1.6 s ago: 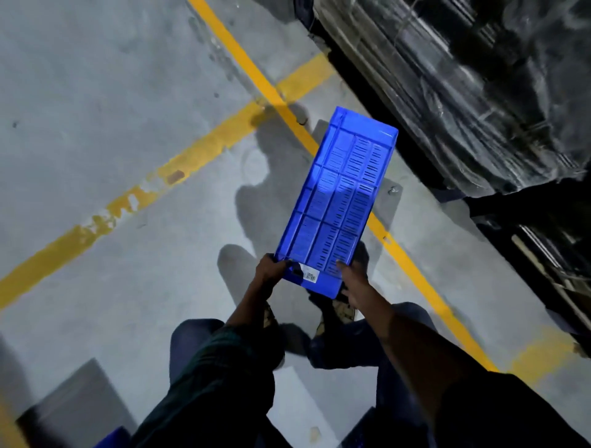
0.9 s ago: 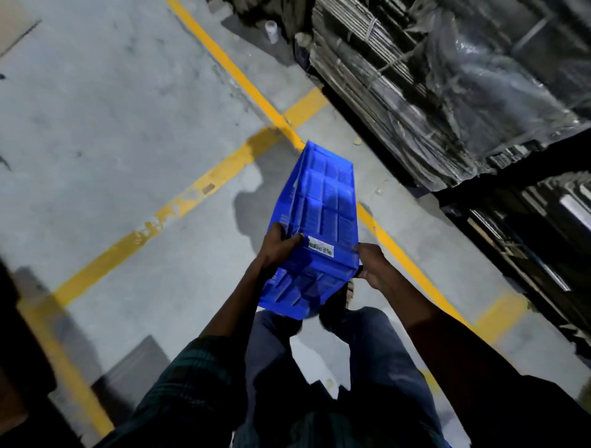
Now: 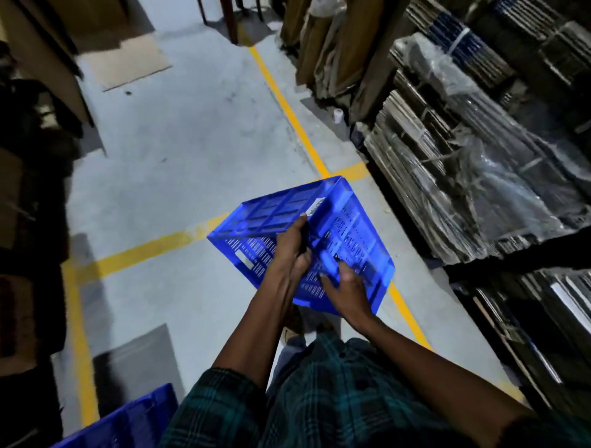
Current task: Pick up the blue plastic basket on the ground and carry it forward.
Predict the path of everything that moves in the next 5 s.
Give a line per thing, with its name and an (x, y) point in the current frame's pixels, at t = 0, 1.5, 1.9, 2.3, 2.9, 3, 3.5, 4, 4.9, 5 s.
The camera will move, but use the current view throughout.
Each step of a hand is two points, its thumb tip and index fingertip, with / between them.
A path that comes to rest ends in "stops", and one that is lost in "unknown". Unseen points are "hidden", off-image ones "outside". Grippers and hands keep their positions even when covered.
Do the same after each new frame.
blue perforated plastic basket: (303, 242) (148, 406) outside outside outside outside outside outside outside outside
left hand: (310, 218)/(314, 220) outside outside outside outside outside outside outside outside outside
right hand: (319, 275)/(331, 268) (207, 329)/(227, 333) (131, 350)/(148, 354) (11, 432)/(49, 418) outside outside outside outside outside outside

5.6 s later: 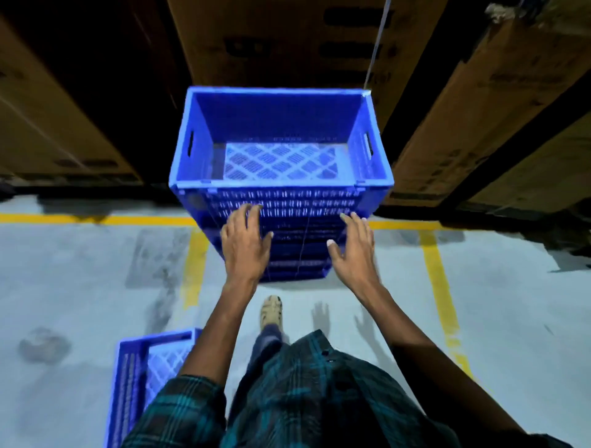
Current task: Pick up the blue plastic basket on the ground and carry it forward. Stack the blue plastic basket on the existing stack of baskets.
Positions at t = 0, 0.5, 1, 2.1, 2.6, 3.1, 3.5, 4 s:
blue perforated plastic basket: (155, 388) (155, 388) (155, 388) (158, 412) (125, 439) outside outside (213, 344)
left hand: (269, 234)/(256, 210) (231, 395)/(218, 383) outside outside outside outside outside outside
right hand: (333, 240)/(343, 217) (295, 350)/(293, 332) (180, 378)/(180, 365) (157, 354)/(164, 337) (137, 366)/(146, 345) (156, 410)/(169, 395) (271, 445)/(287, 433) (500, 409)/(513, 398)

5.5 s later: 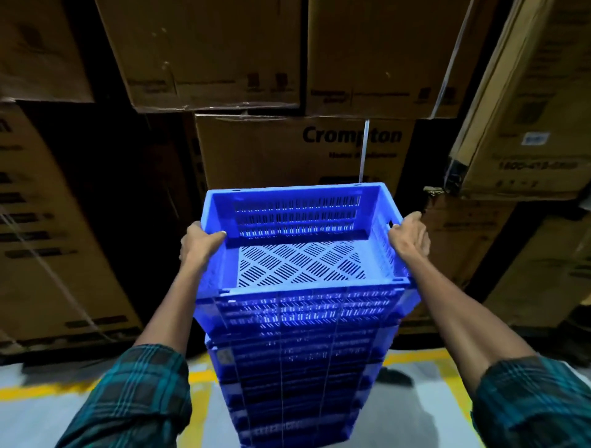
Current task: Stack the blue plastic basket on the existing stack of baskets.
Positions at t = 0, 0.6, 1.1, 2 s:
left hand: (227, 233)/(215, 233) (215, 250)/(210, 242) (206, 243)/(207, 236) (243, 236)/(238, 240)
right hand: (397, 225)/(410, 224) (389, 226)/(399, 219) (385, 231)/(391, 223) (367, 243)/(377, 235)

